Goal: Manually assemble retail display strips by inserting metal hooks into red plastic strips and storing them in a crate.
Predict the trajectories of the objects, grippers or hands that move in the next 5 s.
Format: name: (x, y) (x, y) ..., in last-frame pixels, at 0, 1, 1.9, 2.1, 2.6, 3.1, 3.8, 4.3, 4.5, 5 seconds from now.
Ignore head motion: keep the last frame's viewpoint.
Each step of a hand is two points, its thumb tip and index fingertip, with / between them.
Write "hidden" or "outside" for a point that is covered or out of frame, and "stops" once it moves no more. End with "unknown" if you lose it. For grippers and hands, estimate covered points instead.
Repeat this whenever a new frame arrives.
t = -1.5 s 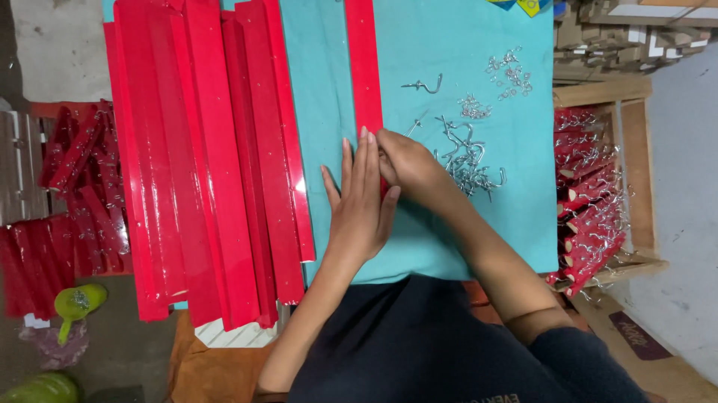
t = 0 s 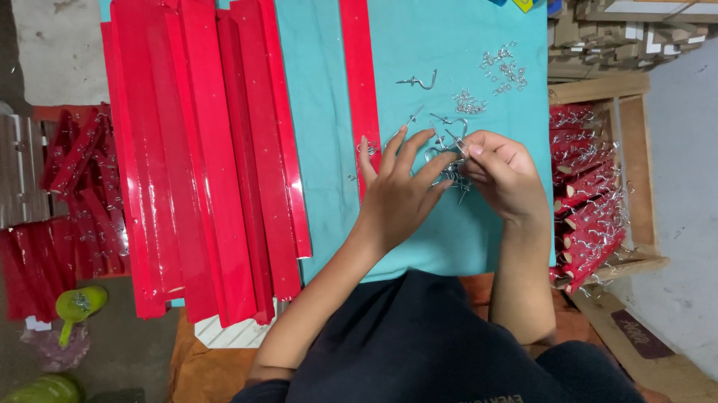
red plastic strip: (361, 85) (361, 85) (359, 76) (358, 81) (360, 82) (359, 84) (364, 143) stops
metal screw hook: (458, 143) (444, 119) (378, 73) (378, 73) (379, 72) (362, 73) (369, 138) (365, 143) stops
metal screw hook: hidden hidden hidden hidden hidden hidden hidden (353, 106) (358, 92) (370, 68)
left hand: (445, 179)/(452, 153) (401, 155)/(395, 143) (371, 148)/(359, 137) (369, 146)/(358, 138) (370, 146)/(357, 137) (370, 147)/(360, 145) (352, 154)/(353, 133) (338, 95)/(354, 74) (332, 91)/(360, 71) (332, 93)/(346, 73)
right hand: (469, 147)/(459, 155) (456, 121)/(452, 127) (377, 66)/(375, 71) (375, 67)/(373, 72) (378, 66)/(373, 68) (366, 73)/(365, 82) (378, 143)/(373, 140) (356, 118)/(350, 82) (365, 83)/(362, 83) (380, 63)/(379, 65)

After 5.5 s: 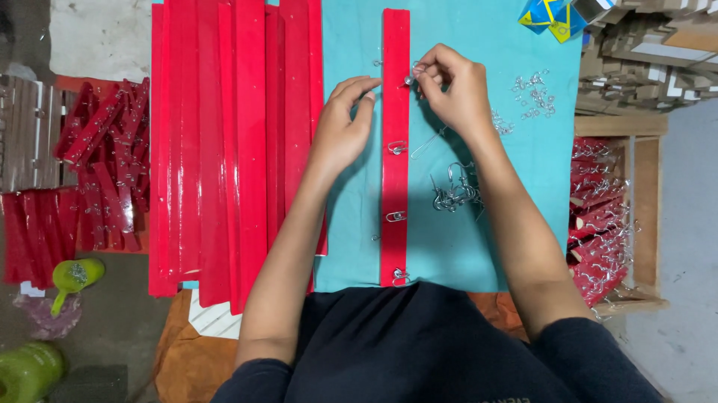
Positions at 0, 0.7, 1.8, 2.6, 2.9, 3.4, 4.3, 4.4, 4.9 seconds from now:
metal screw hook: (395, 216) (395, 216) (395, 216) (395, 216) (395, 216) (395, 216) (400, 233) (399, 232) (395, 230)
metal screw hook: (397, 147) (397, 147) (397, 147) (397, 147) (397, 147) (397, 147) (406, 160) stops
metal screw hook: (413, 75) (403, 76) (399, 80) (399, 80) (399, 80) (399, 80) (402, 77) (400, 73) (408, 71)
metal screw hook: hidden hidden (462, 120) (416, 16) (416, 20) (407, 11) outside outside outside
left hand: (368, 94)/(381, 80) (378, 118)/(399, 72) (458, 126)/(452, 116) (385, 55)/(389, 22) (390, 53)/(396, 24) (382, 55)/(401, 11) (409, 146)/(395, 143) (410, 144)/(396, 144) (407, 143)/(397, 136)
right hand: (421, 71)/(420, 75) (400, 79)/(409, 88) (472, 120)/(469, 119) outside/(427, 29) (418, 1)/(429, 33) (409, 0)/(414, 31) outside/(420, 13) (403, 18)/outside outside/(435, 2)

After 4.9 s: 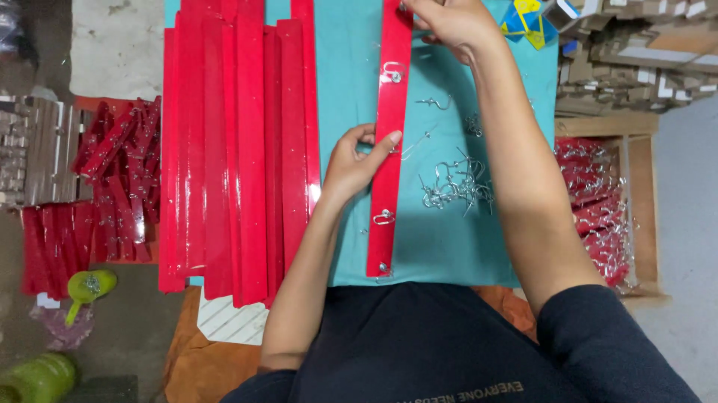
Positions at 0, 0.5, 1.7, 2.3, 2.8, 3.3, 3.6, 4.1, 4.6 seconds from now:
red plastic strip: (388, 138) (449, 161) (680, 169) (616, 171) (613, 179) (617, 179) stops
metal screw hook: (384, 217) (415, 236) (636, 174) (581, 173) (573, 182) (574, 179) (575, 185) stops
metal screw hook: (394, 149) (443, 155) (677, 164) (606, 169) (601, 181) stops
metal screw hook: (393, 73) (483, 67) outside (650, 164) (646, 178) stops
metal screw hook: (404, 7) hidden outside (676, 162) (670, 179) stops
left hand: (392, 136)/(385, 133) (459, 143)/(452, 145) (659, 191)/(622, 182) (592, 172)/(571, 170) (594, 179)/(572, 170) (595, 178)/(571, 170) (592, 190)/(566, 178) (590, 192)/(565, 176) (594, 186)/(571, 177)
right hand: outside/(416, 11) (452, 149)/(455, 156) (666, 165)/(656, 170) (607, 179)/(603, 179) (605, 194)/(600, 196) (612, 198)/(607, 201) (615, 200)/(610, 202) (616, 198)/(610, 199) (613, 204)/(608, 204)

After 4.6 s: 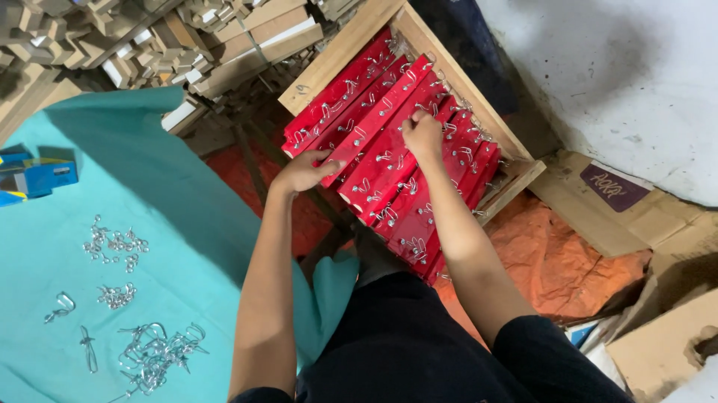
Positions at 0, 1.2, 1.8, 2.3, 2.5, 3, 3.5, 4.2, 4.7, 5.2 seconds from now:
red plastic strip: (377, 119) (376, 125) (261, 259) hidden hidden hidden hidden hidden hidden hidden
left hand: (338, 164)/(328, 153) (353, 156)/(327, 151) (215, 287)/(221, 257) outside outside outside outside outside outside outside
right hand: (408, 121)/(409, 120) (390, 123)/(400, 118) (259, 241)/(246, 236) outside outside outside outside outside (98, 328)/(94, 327) (118, 298)/(108, 297)

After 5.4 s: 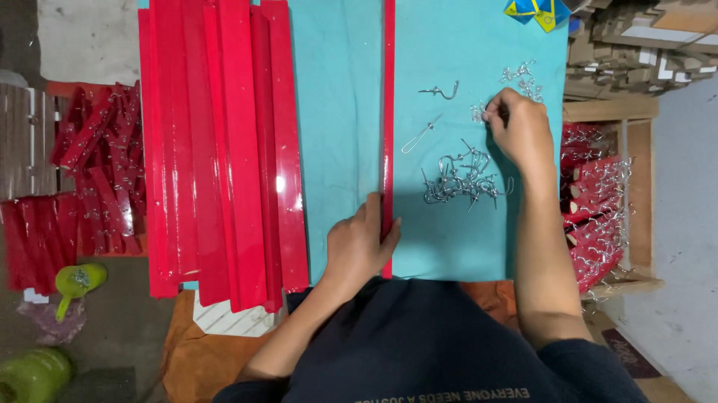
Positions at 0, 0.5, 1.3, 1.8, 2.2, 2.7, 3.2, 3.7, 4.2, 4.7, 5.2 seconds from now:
small metal screw eye: (485, 114) (426, 70) (389, 43) stops
left hand: (397, 226)/(379, 205) (400, 193)/(397, 127) (402, 183)/(393, 103) stops
right hand: (486, 117)/(489, 114) (428, 69)/(427, 67) (394, 39)/(394, 41) (396, 39)/(395, 40) (396, 41)/(397, 43) (394, 43)/(385, 43) (396, 45)/(397, 45) (386, 46)/(388, 43) (385, 46)/(378, 27) (386, 40)/(400, 49) (380, 43)/(393, 45)

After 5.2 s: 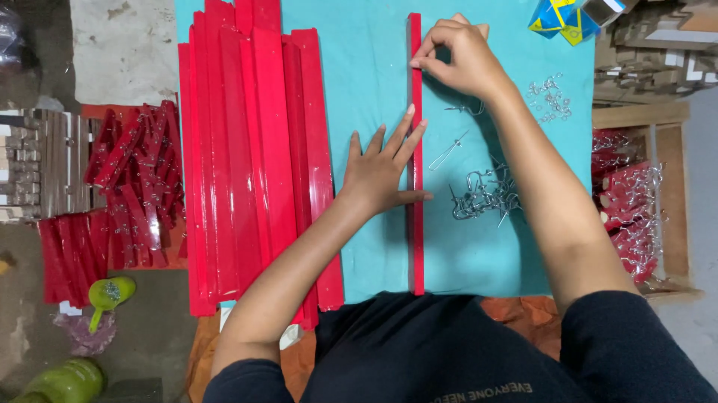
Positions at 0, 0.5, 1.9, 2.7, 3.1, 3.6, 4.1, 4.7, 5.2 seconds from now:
red plastic strip: (417, 153) (418, 154) (417, 155) (418, 156) (417, 155) (417, 156) (416, 142) stops
left hand: (433, 199)/(425, 122) (433, 200)/(424, 121) (432, 200)/(423, 121) (434, 199)/(425, 122) (432, 199)/(424, 121) (433, 199)/(424, 122) (430, 186)/(421, 110) (429, 203)/(426, 133) (407, 281)/(406, 217)
right hand: (409, 63)/(422, 64) (416, 62)/(413, 55) (416, 68)/(412, 57) (419, 57)/(426, 63) (417, 70)/(422, 56) (414, 60)/(426, 72) (507, 65)/(494, 66) (547, 91)/(531, 92) (543, 97)/(526, 96)

